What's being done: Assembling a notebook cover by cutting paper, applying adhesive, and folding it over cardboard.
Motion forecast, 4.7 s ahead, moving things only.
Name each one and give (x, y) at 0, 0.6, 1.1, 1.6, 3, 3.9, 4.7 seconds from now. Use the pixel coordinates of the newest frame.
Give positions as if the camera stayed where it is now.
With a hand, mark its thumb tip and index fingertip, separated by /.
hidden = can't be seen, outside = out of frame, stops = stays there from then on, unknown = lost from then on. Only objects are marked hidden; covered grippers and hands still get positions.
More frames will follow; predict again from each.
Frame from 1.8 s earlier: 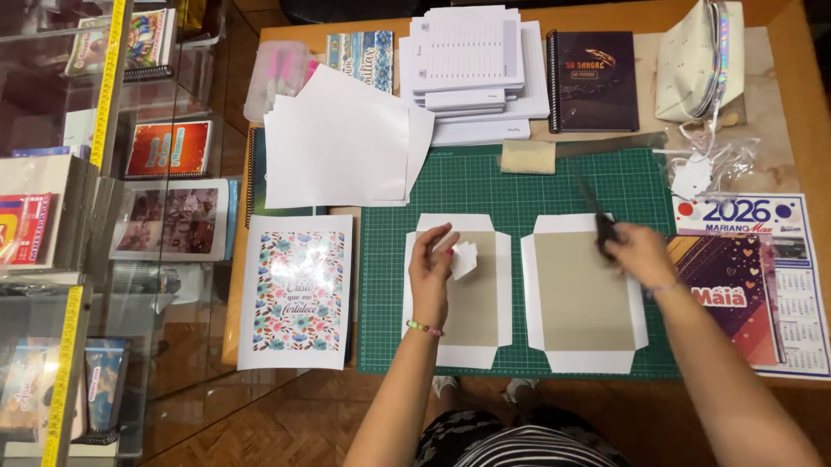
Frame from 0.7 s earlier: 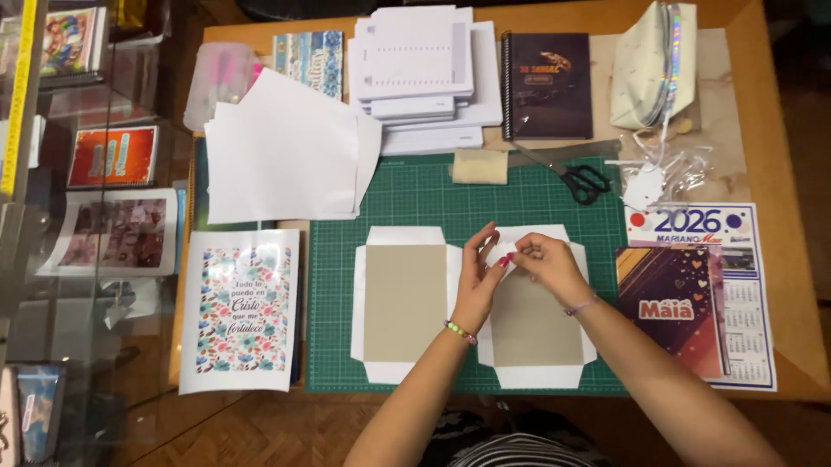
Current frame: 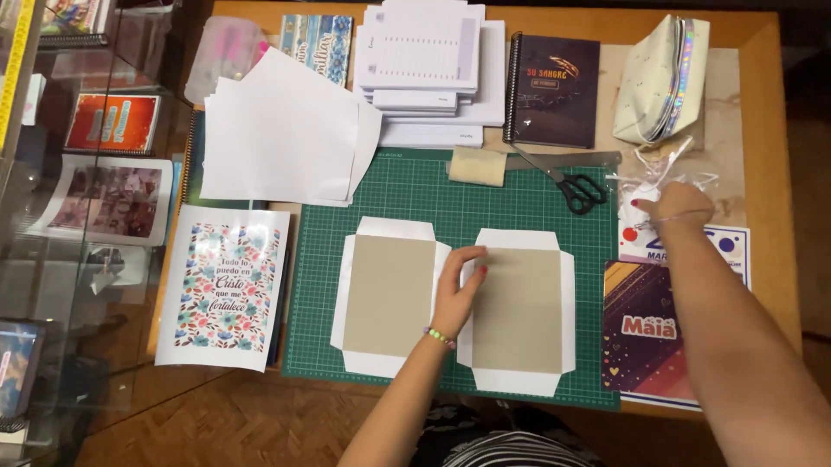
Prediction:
grey cardboard cover with white paper flaps: (517, 310) (517, 310) (518, 315) (532, 306) (515, 314) (532, 303) (553, 218)
left hand: (481, 268)/(486, 254) (483, 333)/(495, 311) (496, 361)/(506, 328) (494, 294)/(506, 287) (471, 294)/(490, 273) (480, 258)/(485, 257) (486, 242)/(473, 237)
right hand: (629, 200)/(662, 213) (533, 237)/(533, 222) (525, 248)/(526, 239) (552, 227)/(543, 218) (550, 298)/(532, 279) (569, 272)/(548, 257) (560, 245)/(567, 243)

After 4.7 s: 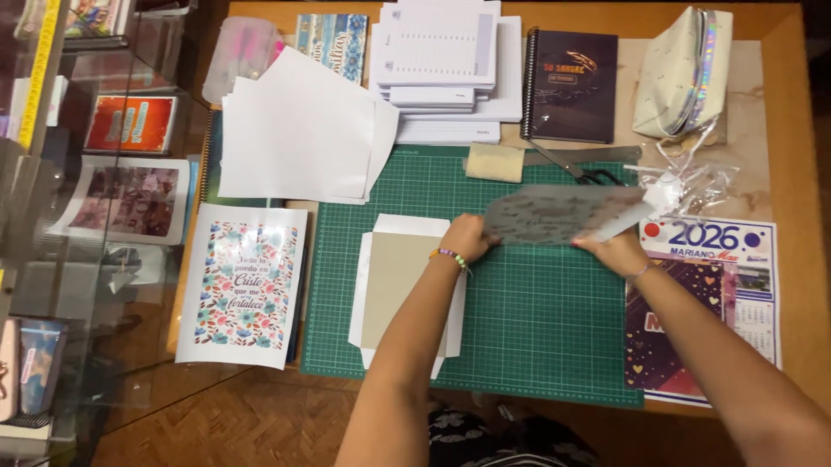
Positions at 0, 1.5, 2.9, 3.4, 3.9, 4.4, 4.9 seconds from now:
grey cardboard cover with white paper flaps: (566, 214) (533, 304) stops
beige rectangular smoothing pad: (495, 162) (490, 174) (510, 269) (539, 248) (542, 243) (525, 260) (504, 257)
left hand: (498, 239)/(485, 234) (564, 323)/(554, 277) (551, 320)/(544, 298) (558, 320)/(552, 287) stops
right hand: (573, 242)/(580, 240) (496, 180)/(491, 165) (521, 281)/(503, 264) (553, 260)/(535, 242) (557, 263)/(540, 236) (537, 282)/(521, 254) (520, 277)/(501, 252)

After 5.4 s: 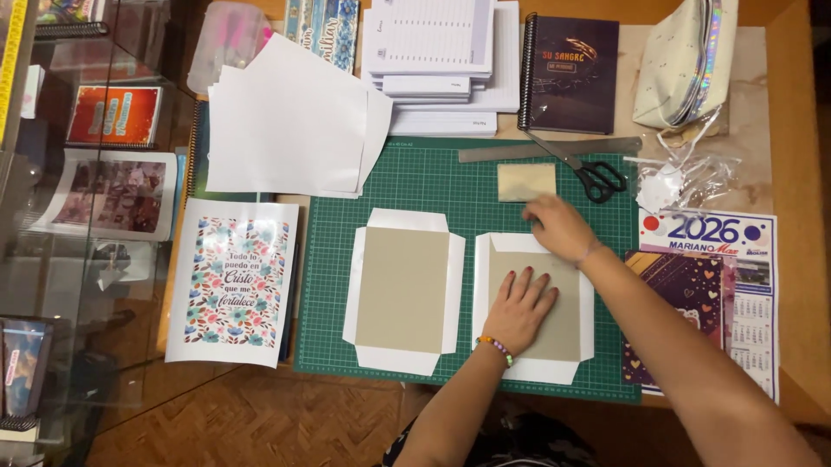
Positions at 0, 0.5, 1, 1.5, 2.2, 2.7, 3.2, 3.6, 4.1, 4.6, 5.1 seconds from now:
grey cardboard cover with white paper flaps: (535, 301) (539, 301) (580, 239) (529, 259) (530, 317) (550, 241) (543, 297) (545, 272) (522, 302) (528, 295) (528, 295)
beige rectangular smoothing pad: (526, 182) (526, 182) (526, 182) (526, 182) (526, 182) (526, 182) (526, 182) (526, 182) (526, 182) (519, 186) (546, 222)
left hand: (546, 308)/(556, 290) (548, 312)/(559, 297) (497, 300)/(520, 272) (466, 260)/(473, 249) (482, 281)/(493, 276) (490, 258)/(483, 253) (487, 268)/(488, 269) (489, 267)/(492, 258) (516, 288)/(527, 276) (564, 323)/(560, 279) (556, 310)/(560, 278)
right hand: (535, 224)/(527, 219) (535, 243)/(531, 242) (655, 185)/(668, 137) (557, 256)/(539, 247) (568, 299)/(553, 284) (556, 260)/(570, 250) (579, 274)/(565, 266) (583, 262)/(574, 257) (565, 219)/(552, 207) (530, 193)/(517, 180) (551, 225)/(538, 215)

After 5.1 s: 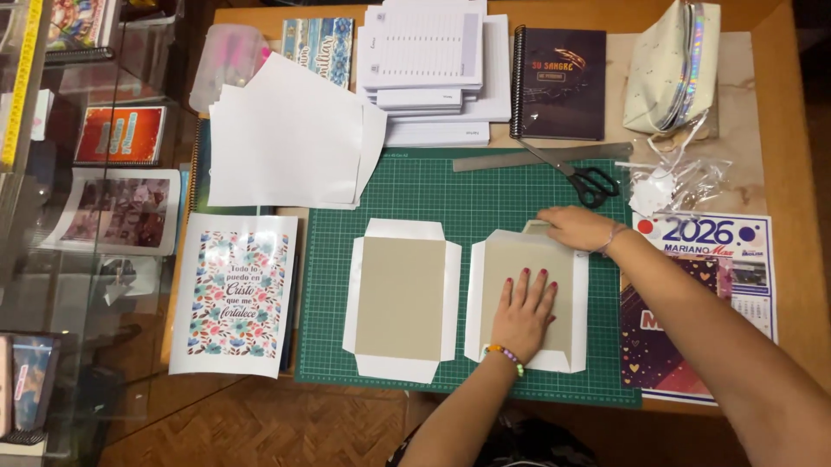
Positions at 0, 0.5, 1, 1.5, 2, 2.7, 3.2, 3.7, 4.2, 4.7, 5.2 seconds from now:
beige rectangular smoothing pad: (541, 228) (525, 230) (516, 236) (520, 262) (509, 261) (511, 251) (533, 239) (535, 261) (531, 262) (534, 240) (538, 246)
left hand: (554, 317)/(557, 284) (549, 308)/(552, 279) (550, 307)/(551, 279) (550, 308)/(548, 289) (544, 312)/(545, 288) (549, 310)/(548, 294) (548, 310)/(548, 286) (541, 311)/(540, 295) (545, 312)/(545, 289) stops
right hand: (547, 232)/(534, 222) (531, 231)/(524, 226) (525, 237)/(520, 237) (535, 270)/(526, 266) (505, 276)/(489, 258) (525, 263)/(504, 252) (541, 253)/(526, 234) (532, 279)/(519, 255) (529, 278)/(518, 254) (547, 250)/(537, 239) (536, 260)/(524, 238)

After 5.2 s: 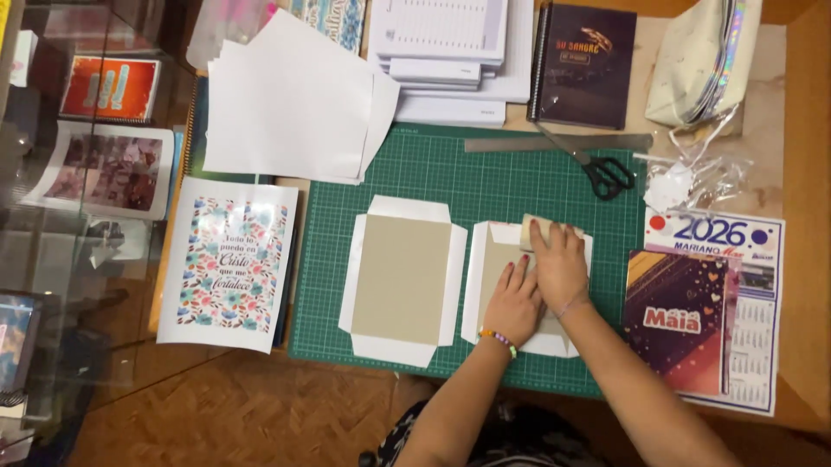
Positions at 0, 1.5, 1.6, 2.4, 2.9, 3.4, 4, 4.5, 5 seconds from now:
grey cardboard cover with white paper flaps: (526, 288) (526, 288) (526, 288) (555, 275) (535, 276) (560, 262) (532, 280) (537, 238) (531, 285)
grey cardboard cover with white paper flaps: (401, 279) (401, 279) (401, 279) (401, 279) (401, 279) (401, 275) (371, 273) stops
beige rectangular smoothing pad: (545, 233) (533, 176) stops
left hand: (548, 300)/(550, 278) (547, 296)/(555, 274) (549, 296)/(556, 275) (476, 292)/(493, 271) (476, 260)/(488, 245) (457, 259)/(447, 221) (461, 268)/(474, 253) (472, 242)/(470, 241) (464, 263)/(473, 255)
right hand: (542, 248)/(532, 225) (539, 231)/(539, 219) (536, 234)/(539, 220) (610, 259)/(604, 225) (602, 269)/(584, 254) (599, 271)/(586, 255) (585, 273)/(570, 258) (581, 247)/(575, 242) (579, 272)/(569, 257)

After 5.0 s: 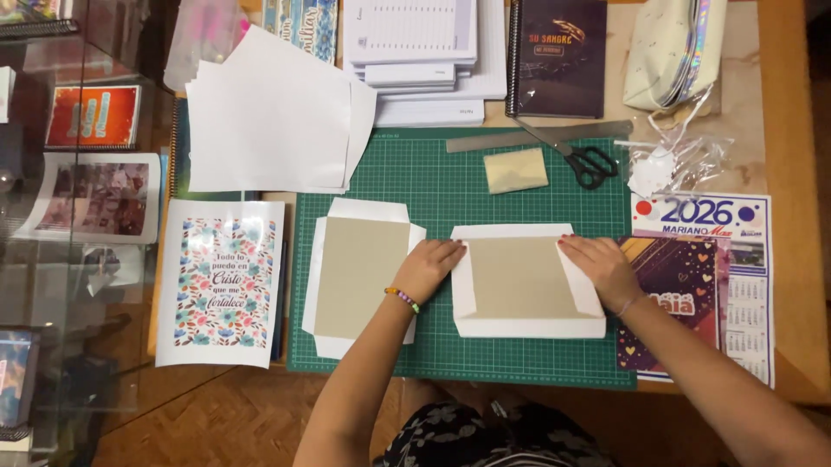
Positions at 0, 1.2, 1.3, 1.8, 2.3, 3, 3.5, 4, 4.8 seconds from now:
beige rectangular smoothing pad: (515, 170) (520, 219) (502, 221) (476, 225) (474, 223) (510, 243) (540, 247) (533, 249) (493, 217)
left hand: (454, 260)/(463, 252) (534, 316)/(515, 260) stops
right hand: (569, 260)/(559, 246) (519, 222)/(515, 213) (500, 224)/(499, 220) (472, 233)/(474, 231) (471, 230)/(471, 228) (515, 245)/(516, 248) (544, 247)/(542, 244) (533, 256)/(526, 251) (500, 218)/(497, 219)

